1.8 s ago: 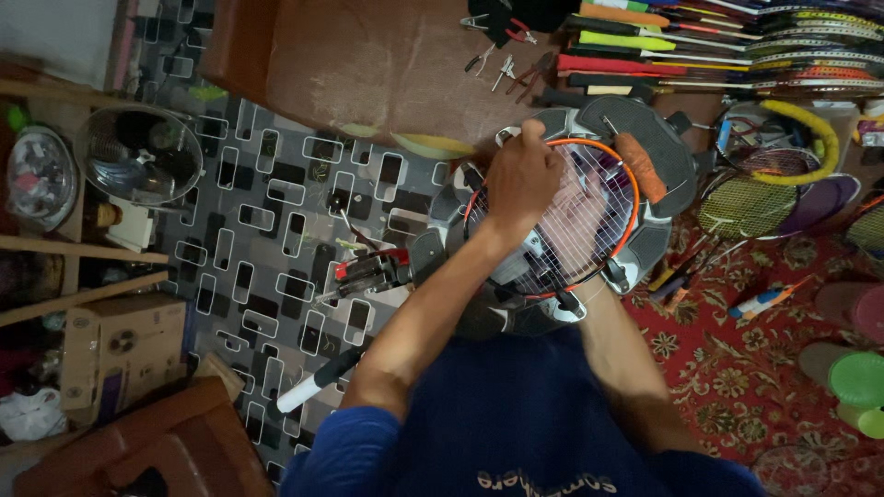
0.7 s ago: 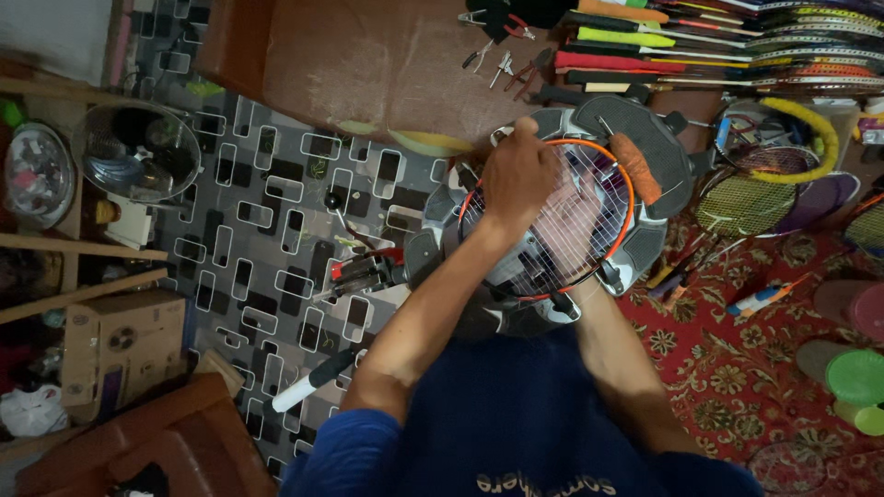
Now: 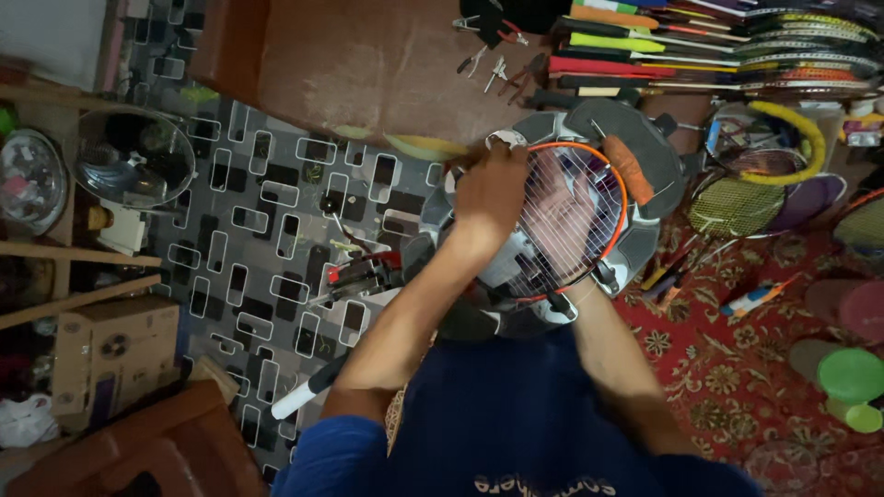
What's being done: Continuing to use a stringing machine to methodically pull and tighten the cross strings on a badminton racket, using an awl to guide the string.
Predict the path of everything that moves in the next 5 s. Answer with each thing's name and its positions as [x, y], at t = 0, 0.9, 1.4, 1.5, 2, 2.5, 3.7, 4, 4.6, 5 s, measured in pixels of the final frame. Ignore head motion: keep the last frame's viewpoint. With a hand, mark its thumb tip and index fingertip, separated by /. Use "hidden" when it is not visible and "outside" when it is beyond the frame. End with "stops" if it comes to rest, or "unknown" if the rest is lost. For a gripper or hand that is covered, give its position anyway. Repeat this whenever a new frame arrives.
thin white racket string: [528, 159] [528, 137] [604, 197] [607, 173] [608, 198] [619, 214] [615, 211] [616, 209] [615, 206] [610, 205]
left hand: [516, 182]/[517, 167] [520, 147]/[529, 139] [563, 187]/[566, 194] [570, 193]/[570, 196] [601, 203]/[603, 204] [612, 222]/[614, 221] [600, 224]/[603, 230] [595, 232]/[597, 236] [601, 231]/[599, 236] [605, 220]/[600, 229]
right hand: [581, 179]/[549, 161] [614, 294]/[577, 296] [654, 231]/[652, 223] [652, 196]/[657, 170] [611, 207]/[611, 201] [628, 217]/[620, 220] [617, 217]/[615, 211] [625, 222]/[623, 201] [619, 226]/[619, 203] [620, 225]/[616, 204]

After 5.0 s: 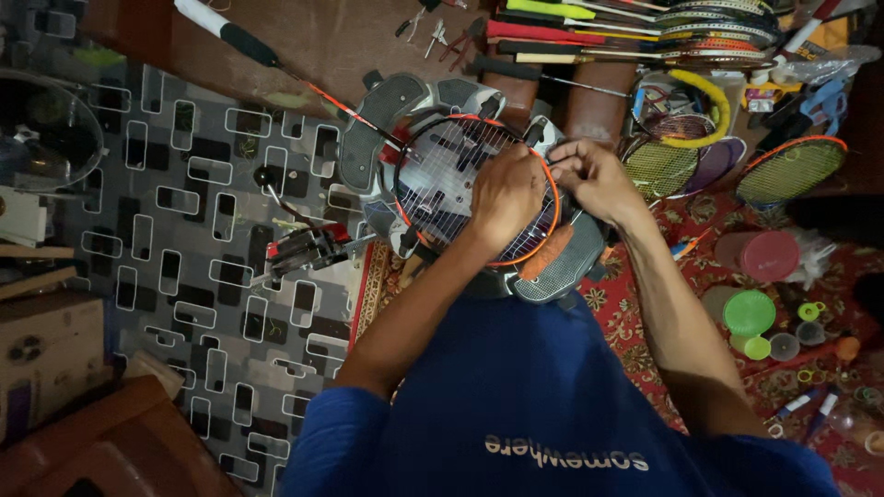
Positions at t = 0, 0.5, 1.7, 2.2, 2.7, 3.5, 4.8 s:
orange and black badminton racket: [475, 189] [475, 189] [479, 189] [447, 241] [393, 311] [439, 203] [445, 179]
grey stringing machine turntable: [471, 193] [471, 193] [480, 195] [447, 255] [391, 322] [445, 226] [447, 188]
thin white racket string: [546, 162] [545, 159] hidden hidden hidden hidden [429, 232]
left hand: [541, 176]/[537, 185] [542, 179]/[544, 161] [419, 199]/[369, 170] [383, 376]/[370, 335] [297, 456]/[272, 424] [357, 406]/[359, 384] [345, 222]/[362, 221]
right hand: [555, 181]/[551, 161] [553, 183]/[547, 171] [789, 128]/[765, 133] [577, 350]/[599, 337] [385, 465]/[400, 422] [519, 392]/[534, 382] [490, 270]/[487, 263]

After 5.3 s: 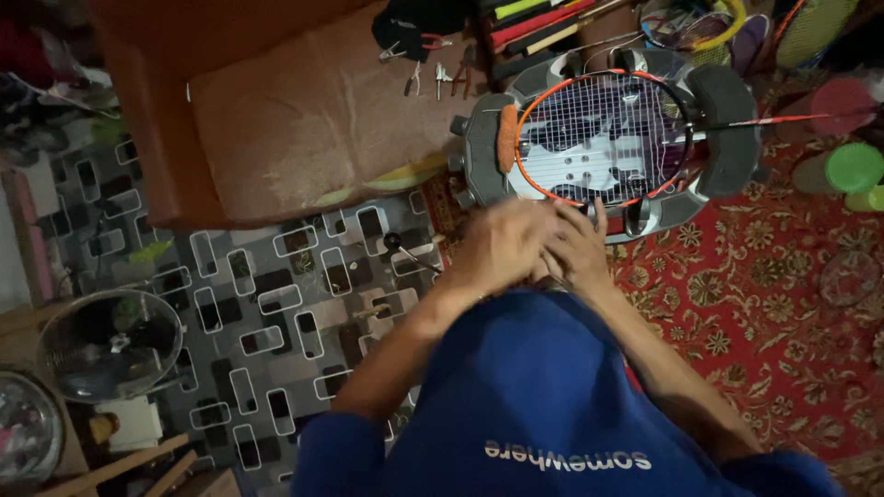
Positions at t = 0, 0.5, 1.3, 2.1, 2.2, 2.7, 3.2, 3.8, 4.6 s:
orange-handled awl: [507, 137] [505, 133] hidden [560, 239] [567, 240] [519, 254] [527, 263] [535, 267] [515, 139]
thin white racket string: [552, 207] [553, 222] [540, 210] [562, 205] [568, 206] [539, 220] [545, 233] [550, 230] [547, 237]
left hand: [549, 230]/[549, 231] [512, 183]/[517, 184] [543, 220]/[532, 204] [566, 211]/[545, 202] [573, 214]/[547, 203] [530, 240]/[530, 230] [535, 261]/[535, 246] [546, 253]/[541, 238] [515, 174]/[514, 190]
right hand: [541, 250]/[546, 250] [539, 267]/[541, 262] [527, 283]/[523, 262] [520, 286]/[521, 244] [513, 285]/[514, 258] [520, 283]/[527, 261] [536, 277]/[547, 265] [539, 281]/[549, 266] [539, 278]/[544, 276]

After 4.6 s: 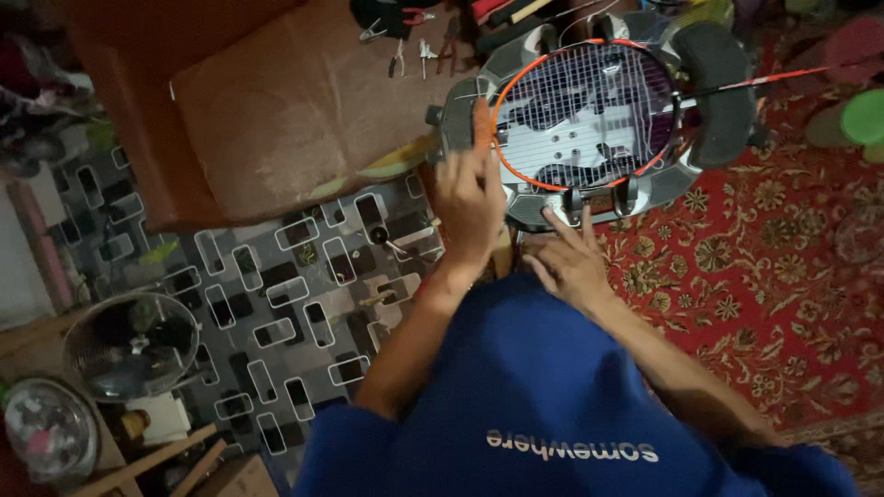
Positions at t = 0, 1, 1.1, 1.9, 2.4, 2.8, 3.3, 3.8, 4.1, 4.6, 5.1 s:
thin white racket string: [532, 221] [457, 242] [409, 256] [531, 213] [476, 236] [489, 221] [514, 178] [515, 177] stops
left hand: [490, 161]/[490, 177] [416, 252]/[422, 249] [357, 238]/[373, 239] [538, 222]/[534, 219] [427, 243]/[449, 248] [475, 206]/[481, 225] [506, 187]/[508, 191] [503, 196]/[503, 200] [505, 195]/[504, 198] [513, 198]/[510, 201] [506, 190]/[514, 184]
right hand: [526, 263]/[531, 261] [514, 249]/[522, 255] [517, 248]/[520, 254] [521, 280]/[529, 285] [507, 245]/[511, 240] [499, 258]/[499, 248] [556, 192]/[545, 185] [546, 187]/[536, 180] stops

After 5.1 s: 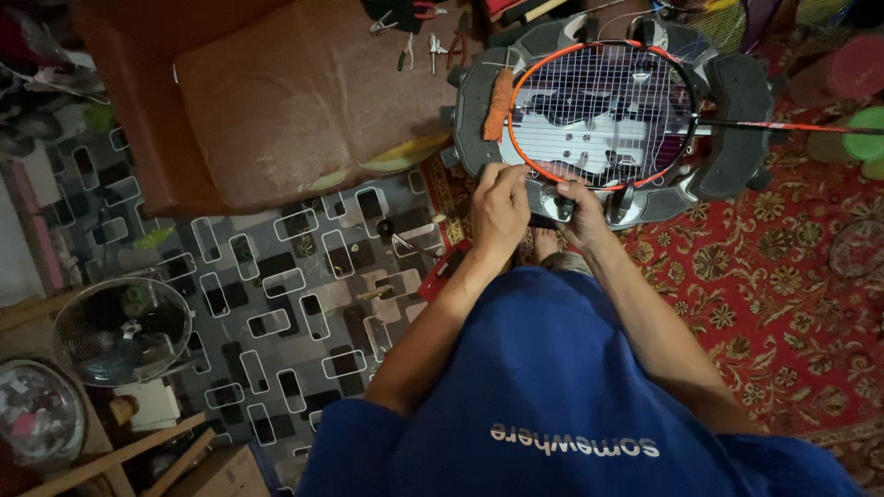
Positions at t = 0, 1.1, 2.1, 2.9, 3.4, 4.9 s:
thin white racket string: [533, 170] [555, 161] [543, 162] [546, 173] stops
left hand: [520, 185]/[529, 180] [543, 181]/[543, 159] [527, 190]/[529, 190] [530, 193]/[537, 188] [531, 197]/[538, 190] [535, 186]/[531, 182]
right hand: [557, 191]/[550, 184] [557, 189]/[553, 189] [556, 151]/[559, 161] [555, 169]/[573, 194] [554, 170]/[553, 171] [565, 177]/[579, 180]

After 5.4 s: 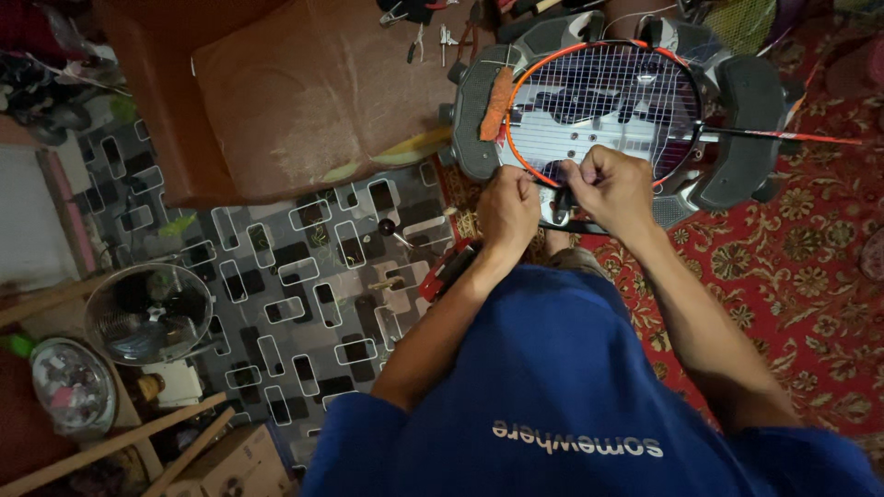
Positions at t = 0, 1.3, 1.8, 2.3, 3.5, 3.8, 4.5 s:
thin white racket string: [547, 174] [529, 200] [490, 172] [550, 149] [562, 179] [563, 179] [592, 167]
left hand: [526, 191]/[527, 194] [521, 201]/[526, 202] [471, 183]/[481, 184] [555, 152]/[556, 126] [547, 197]/[548, 197] [553, 200]/[547, 199] [573, 198]/[600, 170]
right hand: [568, 173]/[594, 193] [561, 275]/[558, 268] [568, 210]/[575, 210] [573, 214]/[571, 200] [568, 211]/[569, 198] [570, 214]/[573, 204] [575, 212]/[580, 197]

